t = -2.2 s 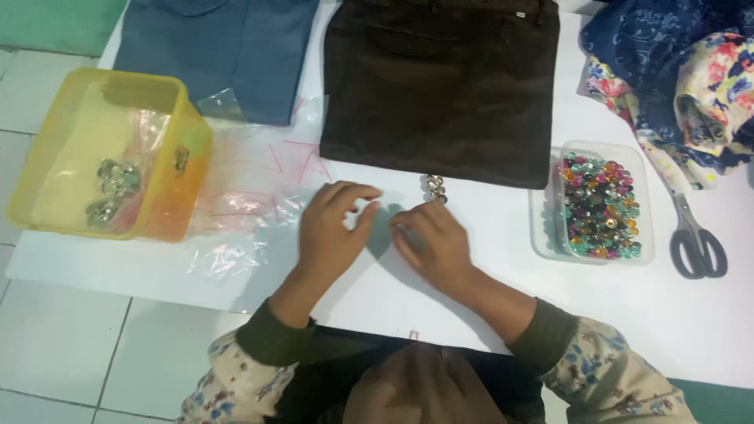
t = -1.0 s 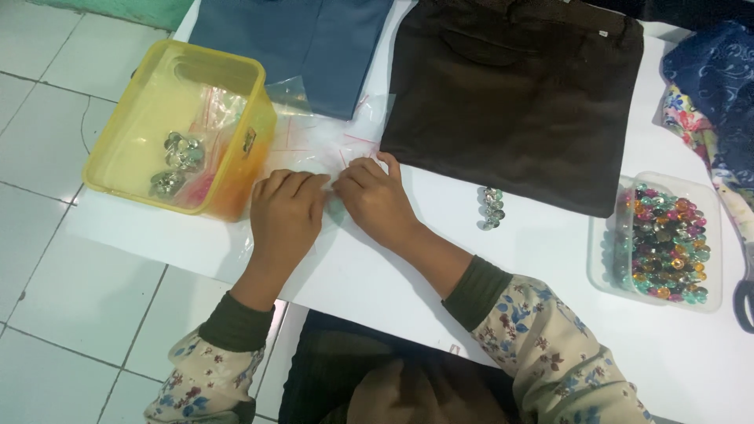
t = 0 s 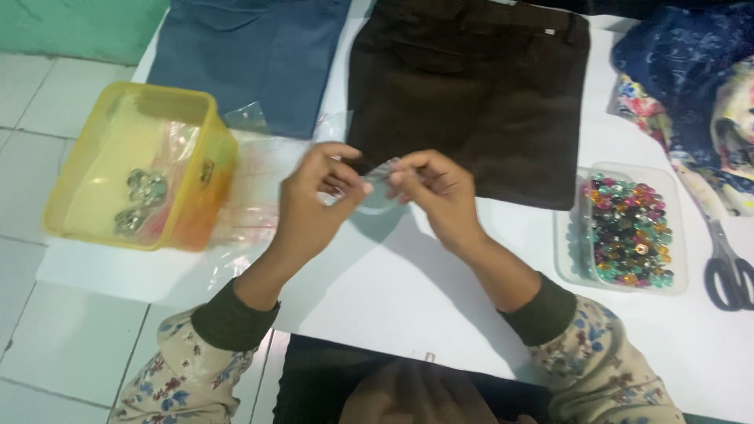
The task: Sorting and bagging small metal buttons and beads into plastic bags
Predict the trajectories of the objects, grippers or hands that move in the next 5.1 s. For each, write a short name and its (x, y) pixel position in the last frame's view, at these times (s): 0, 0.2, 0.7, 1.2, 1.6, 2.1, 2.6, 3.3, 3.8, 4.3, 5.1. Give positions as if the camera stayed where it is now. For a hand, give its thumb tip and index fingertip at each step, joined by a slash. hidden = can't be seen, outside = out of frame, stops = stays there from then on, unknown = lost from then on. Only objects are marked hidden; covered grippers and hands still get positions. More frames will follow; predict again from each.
small clear zip bag: (379, 188) (431, 200) (458, 204) (448, 201) (449, 210) (441, 198) (438, 207) (425, 191) (441, 203) (431, 197) (443, 203)
silver metal button: hidden hidden hidden hidden hidden hidden hidden (457, 223) (469, 192) hidden hidden
left hand: (365, 190)/(351, 154) (433, 195)/(433, 169) (461, 195)/(459, 189) (450, 199)/(440, 192) (457, 211)/(451, 202) (459, 219)/(462, 178) (456, 225)/(466, 189) (444, 214)/(449, 167) (456, 234)/(463, 186) (452, 216)/(453, 171) (466, 238)/(469, 191)
right hand: (393, 176)/(395, 166) (444, 181)/(448, 167) (461, 196)/(472, 166) (468, 190)/(467, 187) (463, 200)/(465, 214) (458, 201)/(454, 199) (460, 204)/(449, 206) (458, 231)/(454, 219) (475, 197)/(472, 192) (462, 212)/(465, 206) (468, 200)/(468, 193)

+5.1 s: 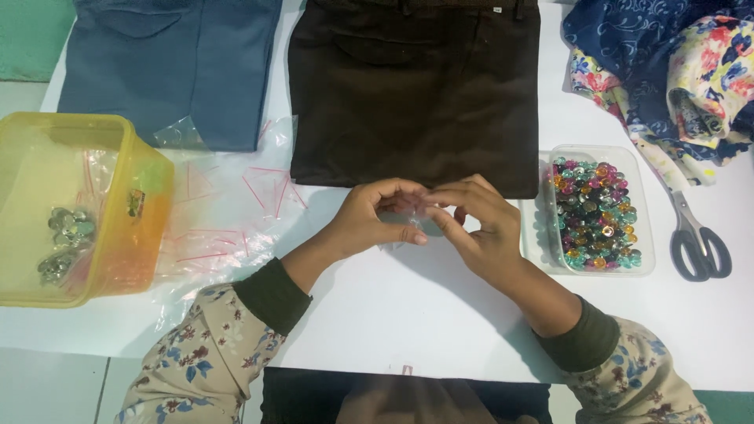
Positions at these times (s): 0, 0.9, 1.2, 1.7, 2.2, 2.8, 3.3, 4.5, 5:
small clear zip bag: (403, 210) (395, 202) (403, 212) (393, 198) (399, 205) (392, 197) (390, 197) (392, 199) (400, 206)
silver metal button: hidden (435, 191) (422, 203) hidden hidden hidden hidden hidden hidden
silver metal button: hidden hidden hidden (420, 204) (427, 186) hidden hidden hidden hidden
silver metal button: hidden hidden hidden hidden hidden hidden hidden (419, 206) (430, 192)
left hand: (430, 246)/(429, 194) (421, 222)/(414, 172) (432, 243)/(429, 190) (419, 216)/(410, 171) (424, 226)/(417, 176) (419, 212)/(409, 168) (417, 211)/(406, 168) (419, 212)/(409, 171) (426, 226)/(418, 179)
right hand: (426, 208)/(425, 201) (441, 191)/(441, 188) (427, 207)/(430, 201) (431, 202)/(426, 196) (437, 190)/(434, 184) (419, 207)/(420, 197) (420, 218)/(421, 213) (419, 213)/(420, 208) (433, 196)/(433, 186)

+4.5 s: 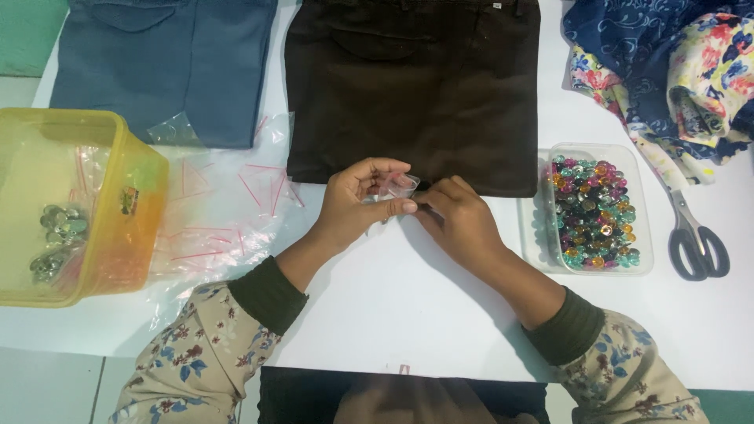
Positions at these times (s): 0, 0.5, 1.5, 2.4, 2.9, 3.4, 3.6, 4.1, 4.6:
small clear zip bag: (391, 196) (399, 203) (383, 182) (398, 204) (388, 188) (395, 196) (399, 207) (403, 212) (403, 216)
silver metal button: (418, 203) (429, 189) hidden hidden hidden hidden hidden hidden hidden
silver metal button: hidden hidden (399, 215) (425, 184) hidden hidden hidden hidden hidden
silver metal button: hidden hidden hidden hidden hidden (437, 180) (415, 198) hidden hidden
left hand: (419, 209)/(408, 167) (425, 223)/(417, 175) (411, 193)/(393, 155) (429, 219)/(420, 175) (414, 195)/(399, 158) (422, 210)/(410, 164) (429, 223)/(423, 177) (420, 201)/(432, 186) (403, 186)/(433, 175)
right hand: (419, 209)/(419, 204) (432, 192)/(432, 182) (408, 215)/(401, 216) (447, 189)/(433, 183) (412, 209)/(405, 208) (441, 183)/(438, 174) (426, 199)/(423, 191) (425, 200)/(419, 184) (421, 195)/(431, 169)

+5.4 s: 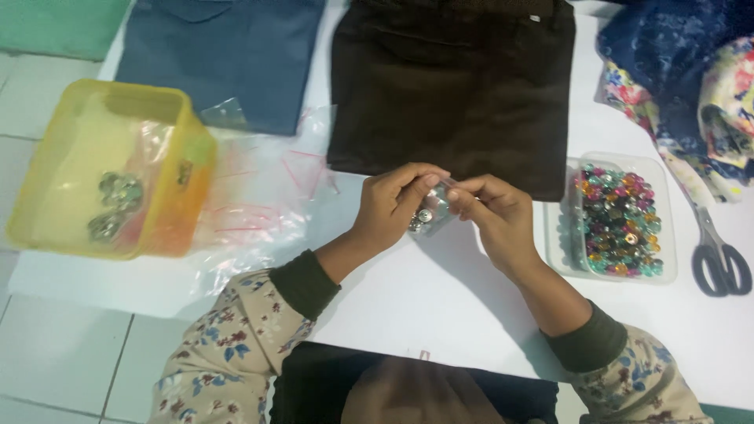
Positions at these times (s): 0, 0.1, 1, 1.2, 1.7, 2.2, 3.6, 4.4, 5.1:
small clear zip bag: (430, 206) (422, 205) (69, 207) (44, 194) (94, 217) (103, 215) hidden hidden hidden
left hand: (436, 176)/(448, 174) (428, 176)/(435, 174) (86, 216)/(26, 179) (31, 200)/(10, 164) (77, 215)/(74, 205) (76, 226)/(74, 229) (455, 193)/(462, 198) (586, 208)/(596, 197) (600, 210)/(603, 208)
right hand: (452, 193)/(451, 190) (448, 189)/(447, 189) (78, 178)/(89, 174) (73, 175)/outside (102, 231)/(120, 247) (120, 214)/(125, 197) (480, 214)/(480, 203) (642, 205)/(638, 186) (642, 217)/(636, 203)

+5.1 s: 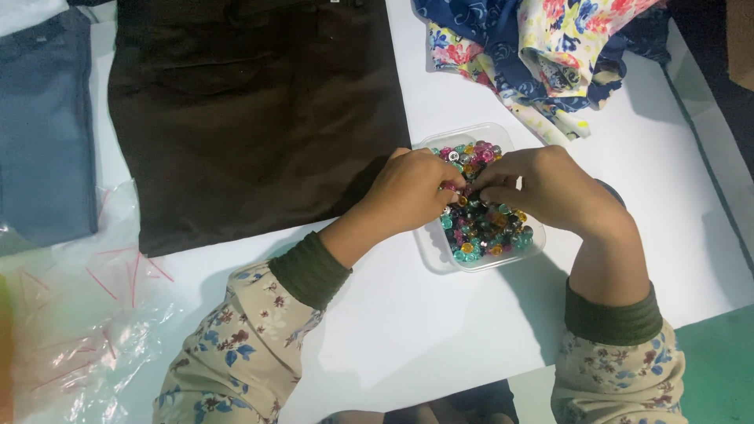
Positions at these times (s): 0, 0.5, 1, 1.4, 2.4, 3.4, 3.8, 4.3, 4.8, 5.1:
left hand: (453, 195)/(457, 190) (450, 190)/(456, 190) (450, 185)/(458, 184) (450, 186)/(455, 186) (450, 182)/(452, 185) (287, 254)/(292, 252) (290, 260)/(295, 250) (283, 251)/(291, 241) (297, 246)/(300, 233) (405, 253)/(410, 248)
right hand: (482, 198)/(475, 182) (490, 190)/(477, 180) (478, 206)/(472, 197) (476, 200)/(477, 183) (479, 189)/(475, 177) (312, 254)/(308, 256) (309, 254)/(306, 259) (313, 250)/(310, 255) (335, 243)/(333, 244) (450, 199)/(445, 191)

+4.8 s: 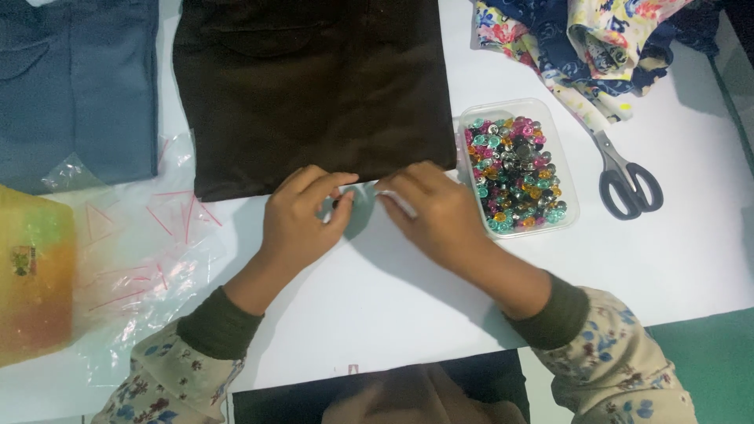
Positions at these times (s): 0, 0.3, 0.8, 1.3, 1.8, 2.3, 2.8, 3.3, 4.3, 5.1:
dark round button: hidden hidden hidden hidden hidden (507, 164) (384, 193) (336, 207) (336, 214) (336, 214)
dark round button: hidden hidden hidden hidden hidden (520, 169) (403, 207) (348, 205) hidden (352, 213)
left hand: (347, 192)/(353, 179) (451, 204)/(457, 198) (498, 188)/(500, 189) (493, 175)/(505, 180) (494, 189)/(498, 185) (504, 166)/(508, 163) (376, 194)/(380, 186) (323, 213)/(320, 205) (433, 210)/(441, 199) (489, 198)/(490, 189)
right hand: (385, 191)/(384, 190) (497, 158)/(494, 149) (521, 202)/(523, 194) (533, 184)/(525, 182) (526, 199)/(525, 186) (521, 172)/(528, 162) (410, 209)/(411, 201) (358, 210)/(358, 206) (464, 177)/(457, 166) (523, 201)/(526, 192)

